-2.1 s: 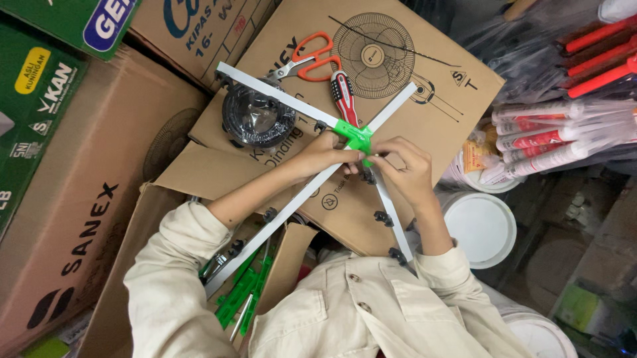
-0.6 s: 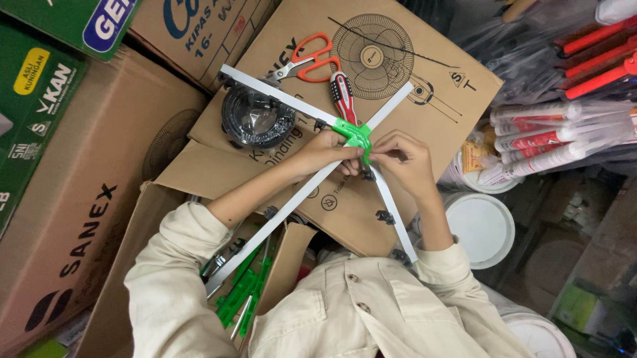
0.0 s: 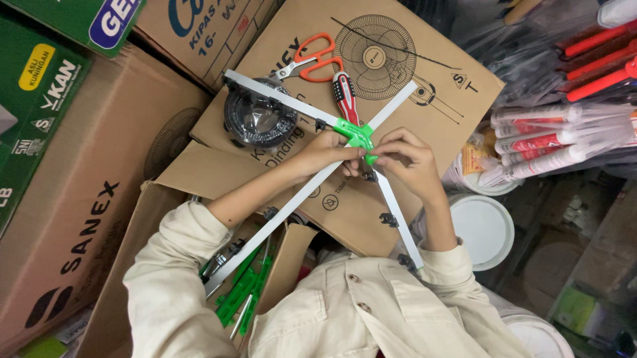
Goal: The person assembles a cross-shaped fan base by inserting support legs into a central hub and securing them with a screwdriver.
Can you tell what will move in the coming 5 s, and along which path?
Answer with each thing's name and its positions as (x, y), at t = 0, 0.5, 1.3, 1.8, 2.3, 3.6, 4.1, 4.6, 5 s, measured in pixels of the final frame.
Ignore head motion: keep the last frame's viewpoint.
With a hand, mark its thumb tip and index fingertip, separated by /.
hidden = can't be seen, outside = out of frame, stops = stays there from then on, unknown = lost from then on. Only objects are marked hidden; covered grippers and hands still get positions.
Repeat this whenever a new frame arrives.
right hand: (379, 159)/(376, 150) (368, 157)/(373, 151) (375, 157)/(373, 150) (373, 151)/(379, 148) (373, 155)/(372, 149) (384, 156)/(379, 134) (376, 161)/(377, 151) (387, 154)/(380, 144) (373, 149)/(369, 141)

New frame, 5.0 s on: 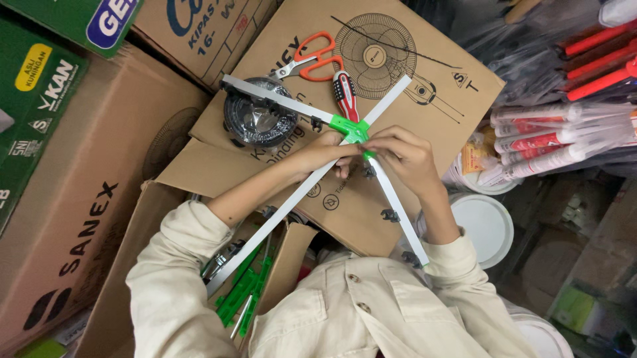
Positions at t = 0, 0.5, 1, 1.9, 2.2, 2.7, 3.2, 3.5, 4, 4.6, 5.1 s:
stars-and-stripes screwdriver: (346, 102) (346, 102) (346, 102) (480, 114) (480, 112) (481, 126) (466, 119) (457, 126) (437, 134) (435, 137) (446, 129)
right hand: (372, 148)/(368, 140) (367, 157)/(376, 136) (362, 147)/(372, 130) (442, 139)/(449, 123) (460, 128)/(448, 116) (452, 141)/(464, 114) (434, 135)/(448, 112) (422, 138)/(439, 117) (398, 143)/(432, 110) (392, 138)/(426, 120) (444, 148)/(468, 106)

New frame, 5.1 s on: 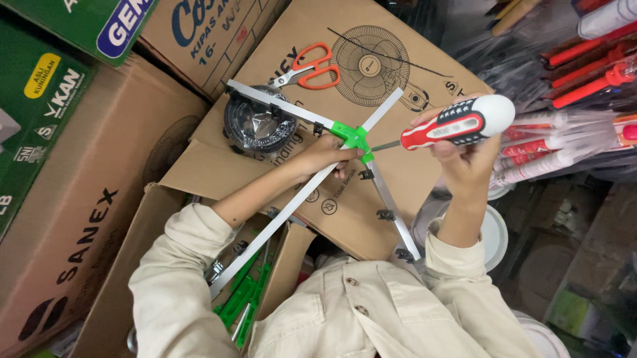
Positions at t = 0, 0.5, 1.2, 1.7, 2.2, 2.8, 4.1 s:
stars-and-stripes screwdriver: (441, 129) (440, 130) (443, 126) (438, 130) (432, 125) (433, 127) (430, 137)
right hand: (439, 149)/(460, 110) (422, 146)/(450, 102) (431, 147)/(471, 87) (441, 151)/(460, 105) (432, 136)/(457, 94) (415, 139)/(451, 96) (394, 156)/(439, 118)

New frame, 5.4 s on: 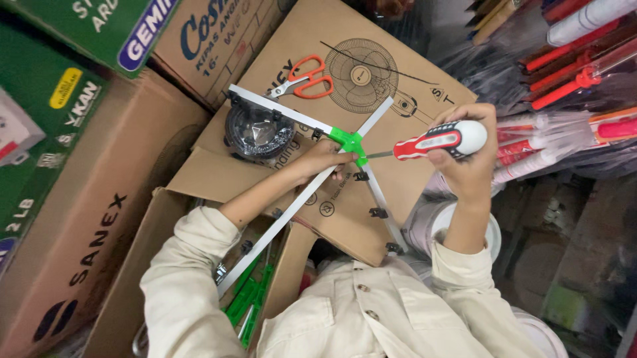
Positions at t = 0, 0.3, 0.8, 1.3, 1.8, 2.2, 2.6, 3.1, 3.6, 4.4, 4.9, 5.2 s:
stars-and-stripes screwdriver: (430, 143) (444, 146) (439, 154) (449, 156) (444, 152) (441, 159) (444, 154) (442, 156) (441, 145) (439, 143) (440, 152) (427, 156)
right hand: (433, 153)/(457, 121) (448, 150)/(478, 115) (425, 161)/(463, 133) (447, 172)/(481, 139) (434, 156)/(482, 133) (437, 170)/(481, 134) (431, 163)/(483, 138) (421, 166)/(469, 137) (444, 164)/(477, 119) (432, 162)/(465, 121) (431, 167)/(466, 125) (416, 174)/(450, 139)

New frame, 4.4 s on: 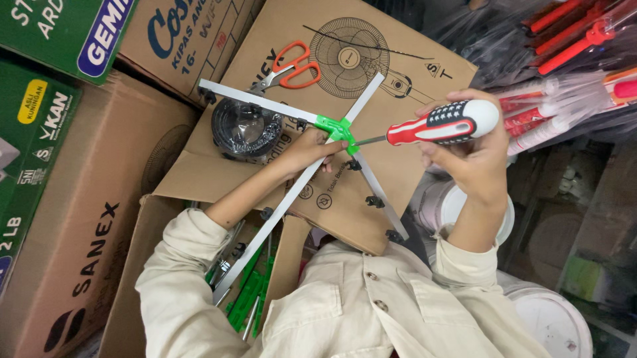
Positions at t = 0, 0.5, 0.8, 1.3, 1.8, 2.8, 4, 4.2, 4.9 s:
metal cross frame with green hub: (338, 130) (337, 130) (337, 129) (326, 120) (328, 122) stops
stars-and-stripes screwdriver: (430, 126) (430, 136) (417, 142) (427, 136) (429, 140) (430, 131) (433, 142) (434, 129) (418, 143)
left hand: (345, 145)/(342, 150) (344, 144)/(342, 148) (344, 144)/(341, 147) (335, 135)/(331, 143) (336, 135)/(329, 145) (339, 141)/(334, 146) (336, 138)/(340, 140) stops
right hand: (423, 148)/(457, 100) (422, 154)/(457, 105) (406, 162)/(440, 122) (408, 155)/(443, 110) (405, 152)/(436, 121) (414, 155)/(438, 108) (403, 166)/(427, 116) (421, 159)/(445, 101) (400, 166)/(413, 126)

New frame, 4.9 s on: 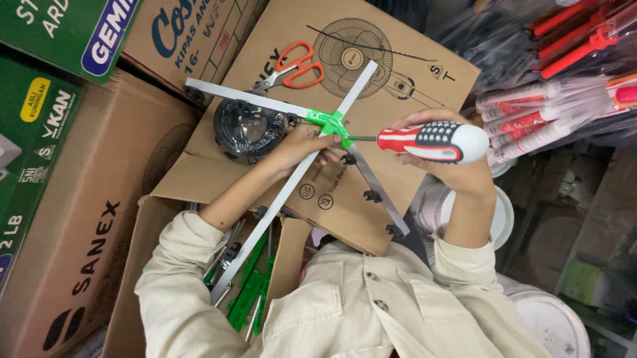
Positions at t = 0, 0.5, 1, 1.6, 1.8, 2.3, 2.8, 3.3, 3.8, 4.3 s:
stars-and-stripes screwdriver: (418, 141) (436, 136) (442, 135) (436, 141) (432, 124) (434, 128) (429, 130) (437, 140) (432, 134) (407, 117)
right hand: (400, 164)/(412, 124) (399, 155)/(417, 121) (399, 150)/(419, 116) (392, 161)/(407, 126) (406, 149)/(416, 120) (402, 154)/(415, 117) (393, 152)/(412, 108) (394, 162)/(409, 125) (382, 142)/(406, 121) (376, 144)/(399, 112)

